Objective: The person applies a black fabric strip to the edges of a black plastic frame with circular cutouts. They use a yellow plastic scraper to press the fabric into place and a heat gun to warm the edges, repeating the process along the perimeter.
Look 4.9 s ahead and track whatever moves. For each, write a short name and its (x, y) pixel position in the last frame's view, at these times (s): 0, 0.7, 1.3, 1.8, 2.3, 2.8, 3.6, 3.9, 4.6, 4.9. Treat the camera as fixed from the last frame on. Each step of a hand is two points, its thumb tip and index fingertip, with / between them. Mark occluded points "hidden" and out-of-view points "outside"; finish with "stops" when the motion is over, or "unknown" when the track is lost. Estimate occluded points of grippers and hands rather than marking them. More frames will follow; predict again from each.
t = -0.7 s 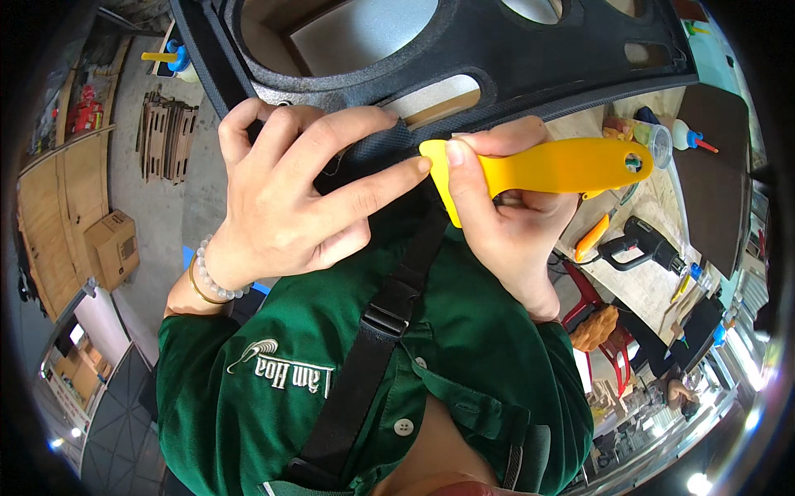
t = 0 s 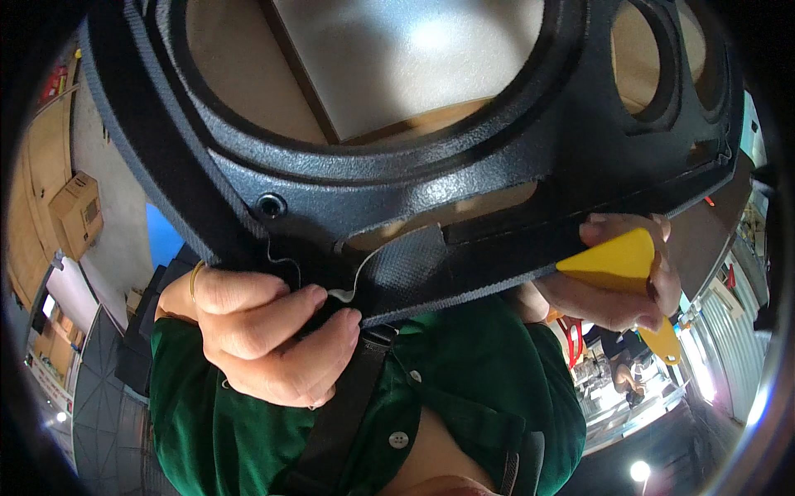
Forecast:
black speaker cabinet with circular cutouts: (497, 124) (549, 131) (556, 124) (551, 113) (536, 108) (544, 101) (551, 102) (563, 102) (508, 137) (499, 194)
yellow plastic scraper: (627, 283) (642, 270) (614, 311) (584, 333) (575, 285) (528, 355) (607, 253) (540, 318) (491, 336) (421, 360)
left hand: (338, 352)/(338, 335) (456, 273)/(452, 224) (460, 240)/(450, 204) (450, 221)/(437, 193) (398, 232)/(381, 215) (402, 255)/(391, 221) (422, 244)/(450, 210) (423, 220)/(431, 206) (389, 247)/(415, 175) (345, 284)/(364, 168)
right hand: (631, 288)/(629, 246) (652, 268)/(653, 245) (567, 332)/(593, 306) (486, 305)/(494, 274) (476, 285)/(481, 258) (467, 316)/(451, 287) (513, 270)/(522, 246) (487, 286)/(484, 243) (473, 301)/(442, 278) (429, 317)/(390, 301)

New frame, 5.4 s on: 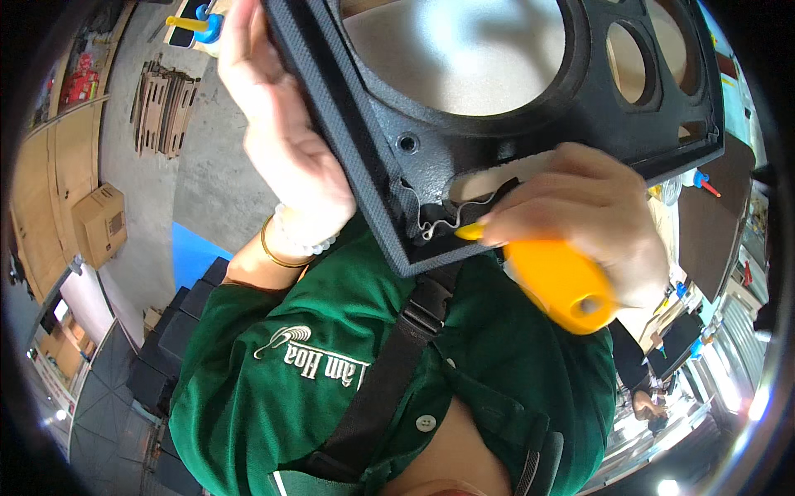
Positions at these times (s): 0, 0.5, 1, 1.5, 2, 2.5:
black speaker cabinet with circular cutouts: (553, 87) (556, 80) (563, 38) (604, 44) (600, 42) (523, 62)
yellow plastic scraper: (547, 273) (401, 84) (375, 145) (697, 166) (686, 154) (614, 266)
left hand: (180, 115)/(205, 28) (223, 99)/(224, 10) (270, 103)/(243, 3) (298, 79)/outside (307, 16)/outside unknown
right hand: (515, 259)/(504, 227) (391, 143)/(412, 133) (370, 183)/(408, 192) (689, 136)/(675, 122) (686, 137)/(677, 124) (619, 244)/(638, 232)

